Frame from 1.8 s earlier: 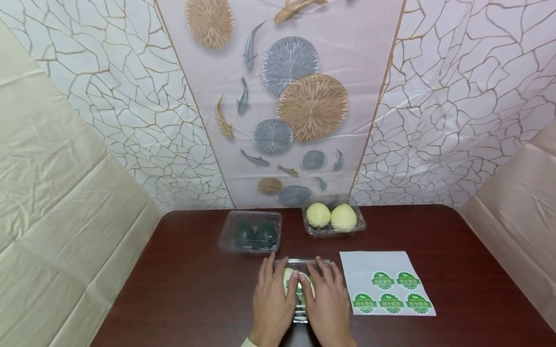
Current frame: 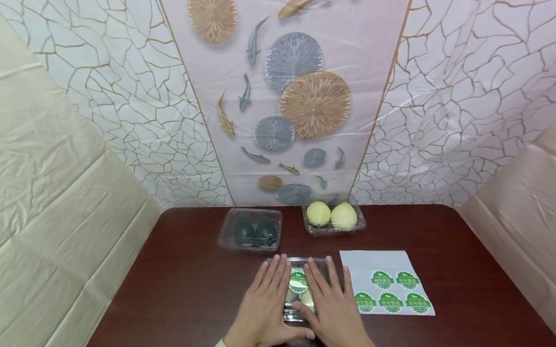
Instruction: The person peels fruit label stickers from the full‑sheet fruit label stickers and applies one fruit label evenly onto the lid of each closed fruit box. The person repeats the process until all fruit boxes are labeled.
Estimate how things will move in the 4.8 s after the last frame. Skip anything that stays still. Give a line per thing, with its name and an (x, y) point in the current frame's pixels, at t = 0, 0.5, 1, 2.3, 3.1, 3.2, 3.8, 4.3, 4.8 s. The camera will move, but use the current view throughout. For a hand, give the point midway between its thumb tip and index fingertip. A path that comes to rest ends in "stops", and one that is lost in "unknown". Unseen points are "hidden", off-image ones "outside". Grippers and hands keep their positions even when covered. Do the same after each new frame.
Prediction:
labeled clear plastic box of two yellow pears: (299, 288) (299, 288) (298, 289) (299, 290) (299, 292) (299, 292) (285, 295) (269, 293) (255, 292)
left hand: (305, 293) (290, 275) (276, 277) (281, 298) (283, 297) (283, 298) (268, 302) (252, 302) (238, 303)
right hand: (305, 282) (321, 272) (331, 273) (331, 294) (333, 295) (332, 295) (317, 297) (300, 295) (287, 293)

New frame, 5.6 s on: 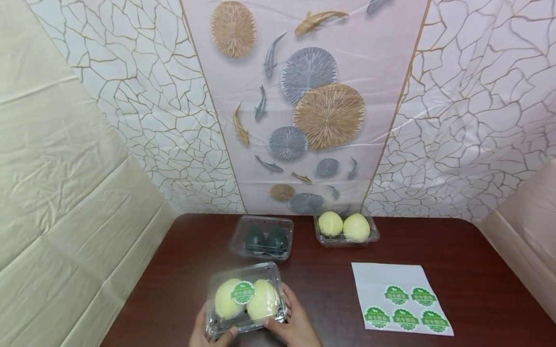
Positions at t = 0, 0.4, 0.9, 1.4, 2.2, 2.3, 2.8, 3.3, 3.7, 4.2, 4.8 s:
labeled clear plastic box of two yellow pears: (246, 298) (238, 299) (229, 297) (225, 297) (223, 294) (222, 293) (221, 292) stops
left hand: (231, 311) (223, 312) (213, 312) (207, 311) (201, 311) (201, 311) (198, 310) (197, 310) (198, 309) (205, 301) (206, 300)
right hand: (279, 298) (271, 298) (262, 295) (257, 294) (292, 250) (295, 246) (291, 235) (288, 230) (287, 230) (289, 229) (299, 232)

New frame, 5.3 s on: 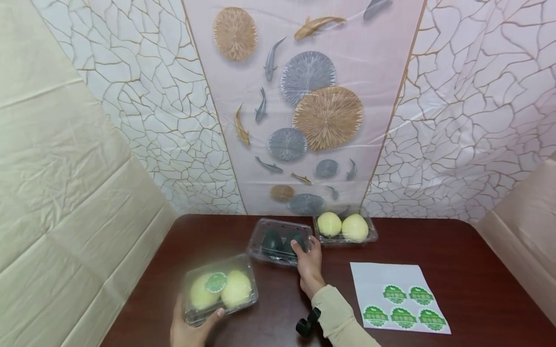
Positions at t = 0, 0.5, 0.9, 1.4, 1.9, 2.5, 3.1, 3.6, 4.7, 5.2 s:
labeled clear plastic box of two yellow pears: (220, 288) (219, 287) (219, 288) (219, 287) (219, 287) (219, 287) (219, 288) (220, 288) (222, 277) (223, 269)
clear plastic box of two dark avocados: (281, 242) (283, 248) (285, 253) (287, 259) (288, 262) (290, 267) (300, 278) (305, 287) stops
left hand: (206, 301) (205, 301) (205, 301) (205, 301) (205, 301) (205, 301) (204, 302) (205, 301) (211, 284) (214, 276)
right hand: (308, 237) (312, 241) (313, 245) (315, 250) (318, 253) (321, 258) (333, 266) (339, 273) (368, 310) (376, 326)

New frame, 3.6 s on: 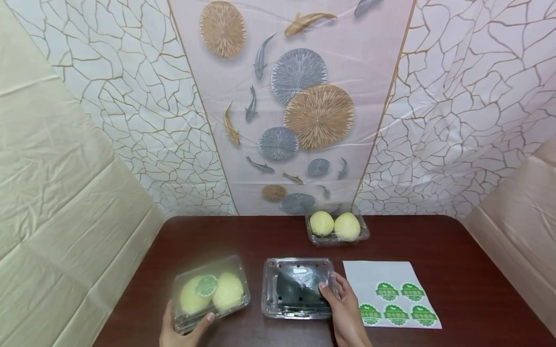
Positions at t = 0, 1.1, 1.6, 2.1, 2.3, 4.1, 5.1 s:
labeled clear plastic box of two yellow pears: (211, 292) (213, 281) (214, 273) (215, 266) (214, 263) (216, 238) (217, 231)
left hand: (196, 306) (202, 289) (205, 280) (219, 264) (218, 257) (206, 241) (206, 234)
right hand: (332, 272) (362, 309) (369, 324) (365, 327) (365, 327) (362, 325) (362, 324)

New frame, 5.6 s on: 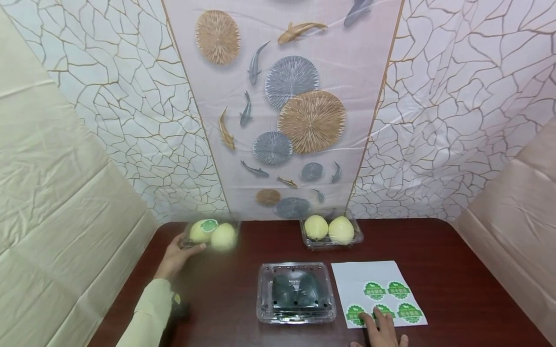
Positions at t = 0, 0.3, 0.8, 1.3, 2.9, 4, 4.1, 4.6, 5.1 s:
white sheet of green fruit labels: (377, 293) (377, 293) (377, 293) (377, 293) (385, 288) (380, 287) (376, 287) (355, 287) (335, 285)
round green fruit label sticker: (374, 291) (374, 291) (374, 291) (374, 291) (383, 282) (379, 273) (374, 272) (351, 272) (331, 272)
left hand: (201, 237) (197, 237) (238, 246) (275, 285) (275, 294) (288, 283) (293, 282) (331, 284) (334, 280)
right hand: (357, 327) (357, 328) (364, 325) (389, 295) (406, 288) (399, 277) (395, 277) (372, 279) (352, 280)

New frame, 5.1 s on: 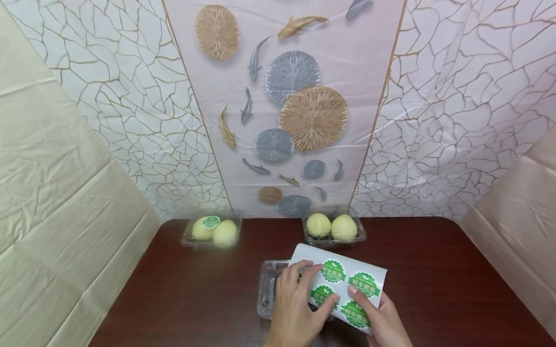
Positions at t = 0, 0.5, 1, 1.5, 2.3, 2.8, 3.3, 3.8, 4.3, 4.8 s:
white sheet of green fruit labels: (336, 284) (336, 281) (340, 279) (347, 275) (351, 278) (353, 281) (353, 283) (352, 283) (348, 283) (348, 289)
round green fruit label sticker: (333, 271) (330, 262) (332, 264) (335, 263) (338, 270) (333, 278) (334, 280) (335, 275) (329, 272) (307, 275)
left hand: (335, 279) (337, 271) (336, 271) (341, 272) (346, 277) (345, 280) (344, 280) (340, 279) (332, 273) (321, 268)
right hand: (354, 279) (349, 270) (347, 272) (348, 271) (350, 278) (347, 280) (349, 283) (347, 283) (353, 285) (370, 284)

